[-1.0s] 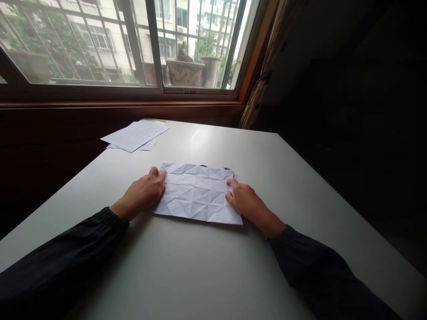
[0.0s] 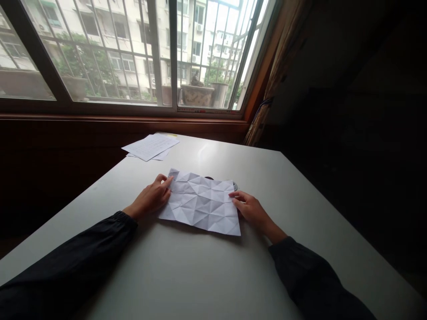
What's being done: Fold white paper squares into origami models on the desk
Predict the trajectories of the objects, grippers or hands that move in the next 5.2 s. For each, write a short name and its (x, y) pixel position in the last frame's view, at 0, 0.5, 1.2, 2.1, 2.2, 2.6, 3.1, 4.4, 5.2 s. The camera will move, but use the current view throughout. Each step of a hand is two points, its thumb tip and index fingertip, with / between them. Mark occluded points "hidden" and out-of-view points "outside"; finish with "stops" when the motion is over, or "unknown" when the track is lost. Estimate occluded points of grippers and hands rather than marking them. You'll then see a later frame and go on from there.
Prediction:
stack of creased white paper: (201, 202) (179, 180) (138, 128) (157, 159) (161, 158) stops
left hand: (171, 189)/(174, 177) (131, 172)/(133, 168) (119, 172)/(121, 171) (150, 184)/(155, 181) (151, 183)/(156, 181) (157, 183)/(162, 179) (203, 231)/(207, 197) (202, 228)/(205, 197) (158, 173)/(162, 168)
right hand: (235, 200)/(230, 196) (212, 185)/(214, 178) (165, 126)/(168, 120) (222, 218)/(216, 218) (233, 216)/(227, 216) (239, 214)/(230, 210) (215, 222)/(219, 196) (215, 218)/(218, 196) (226, 208)/(221, 199)

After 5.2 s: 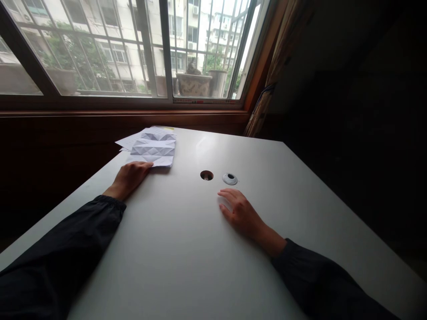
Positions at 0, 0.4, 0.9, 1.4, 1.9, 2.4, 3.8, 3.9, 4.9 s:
stack of creased white paper: (153, 150) (180, 160) (210, 168) stops
white origami paper sheet: hidden hidden hidden hidden (213, 217) (216, 203) (213, 214) stops
left hand: (150, 169)/(153, 164) (174, 181)/(183, 180) (208, 192)/(209, 195) (206, 191)/(207, 193) (200, 216)/(204, 189) (196, 195)/(195, 182) (200, 221)/(204, 220) (200, 220)/(203, 219) (207, 237)/(206, 214)
right hand: (223, 204)/(217, 195) (227, 199)/(223, 191) (243, 193)/(242, 185) (248, 190)/(248, 183) (232, 222)/(235, 188) (246, 201)/(249, 186) (234, 211)/(229, 204) (234, 210)/(229, 203) (238, 211)/(239, 194)

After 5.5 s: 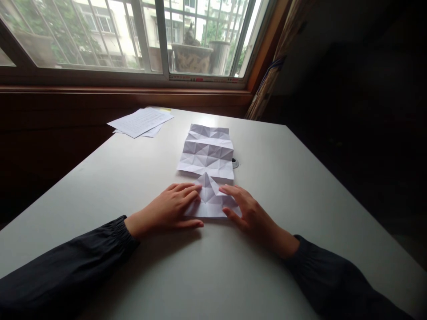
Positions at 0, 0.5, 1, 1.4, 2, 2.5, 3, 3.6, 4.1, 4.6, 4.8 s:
white origami paper sheet: (209, 198) (207, 209) (204, 206) (203, 205) (204, 210) (208, 209) (205, 209) (206, 212) (208, 198) stops
left hand: (201, 225)/(201, 201) (196, 233)/(201, 213) (195, 222)/(198, 212) (190, 208)/(198, 199) (188, 205)/(188, 206) (188, 208)/(190, 200) (187, 207)/(197, 206) (186, 214)/(197, 205) (187, 204)/(192, 192) (190, 208)/(193, 205) (192, 210)/(190, 206)
right hand: (225, 209)/(221, 189) (224, 236)/(213, 208) (221, 227)/(213, 209) (223, 211)/(214, 202) (230, 209)/(220, 207) (228, 213)/(222, 195) (232, 210)/(219, 205) (230, 216)/(218, 204) (233, 208)/(224, 200) (228, 210)/(220, 205) (226, 212)/(221, 205)

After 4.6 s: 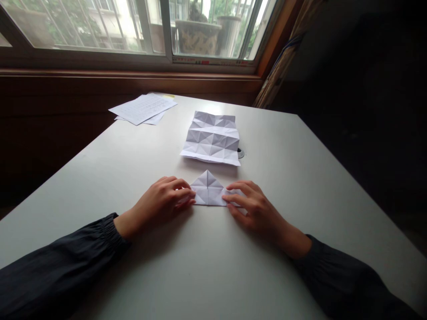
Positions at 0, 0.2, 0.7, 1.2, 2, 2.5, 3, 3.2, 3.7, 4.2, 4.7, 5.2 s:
white origami paper sheet: (208, 191) (208, 191) (214, 186) (212, 190) (207, 195) (209, 195) (210, 194) (209, 194) (208, 195) (208, 193) (215, 197) (207, 211)
left hand: (191, 202)/(195, 199) (194, 205)/(192, 200) (192, 198)/(190, 191) (192, 198)/(199, 180) (195, 201)/(195, 197) (193, 204)/(209, 211) (194, 206)/(212, 211) (192, 203)/(216, 202) (197, 211)/(206, 210) (194, 203)/(205, 204) (201, 198)/(204, 196) (197, 192)/(197, 192)
right hand: (232, 205)/(224, 199) (229, 207)/(224, 199) (235, 190)/(244, 171) (233, 194)/(234, 179) (222, 207)/(217, 200) (226, 206)/(219, 198) (227, 209)/(222, 196) (223, 211)/(216, 206) (223, 213)/(215, 207) (223, 211)/(214, 201) (229, 196)/(223, 190) (219, 201)/(213, 197)

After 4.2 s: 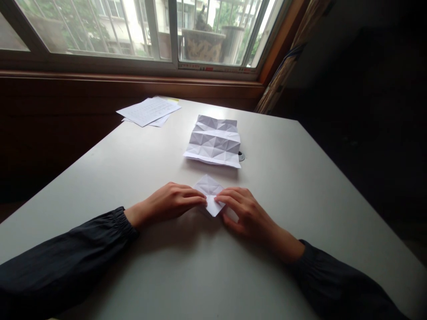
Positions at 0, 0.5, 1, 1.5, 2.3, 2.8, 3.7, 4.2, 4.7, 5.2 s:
white origami paper sheet: (210, 195) (217, 198) (208, 212) (211, 212) (211, 214) (209, 208) (211, 198) (211, 203) (214, 196) (217, 196)
left hand: (196, 204)/(207, 205) (203, 199)/(206, 197) (199, 193)/(199, 193) (200, 202)/(202, 195) (200, 205)/(208, 194) (199, 199)/(205, 196) (190, 197)/(195, 199) (192, 205)/(198, 207) (193, 206)/(200, 203) (197, 194)/(202, 188)
right hand: (224, 213)/(215, 202) (231, 198)/(225, 191) (220, 202)/(215, 199) (220, 205)/(217, 197) (227, 202)/(222, 188) (226, 204)/(220, 193) (232, 212)/(227, 215) (232, 218)/(228, 219) (234, 209)/(226, 208) (236, 208)/(233, 197)

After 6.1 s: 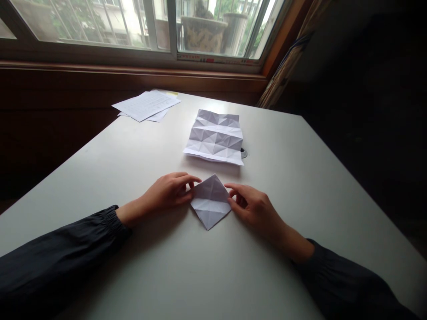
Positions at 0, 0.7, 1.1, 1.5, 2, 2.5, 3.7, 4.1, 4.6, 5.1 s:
white origami paper sheet: (211, 202) (212, 203) (209, 204) (209, 201) (208, 196) (208, 193) (209, 201) (209, 200) (208, 198) (211, 198)
left hand: (192, 194)/(201, 184) (191, 200)/(199, 201) (196, 202)/(198, 200) (200, 209)/(203, 195) (205, 220)/(204, 204) (206, 220)/(197, 191) (197, 200)/(205, 183) (197, 208)/(199, 206) (195, 204)/(199, 206) (200, 197)/(205, 192)
right hand: (232, 199)/(225, 188) (234, 205)/(225, 205) (221, 211)/(223, 205) (214, 214)/(214, 192) (213, 212)/(211, 190) (219, 207)/(222, 200) (226, 199)/(224, 198) (225, 209)/(220, 211) (221, 216)/(218, 211) (228, 199)/(221, 195)

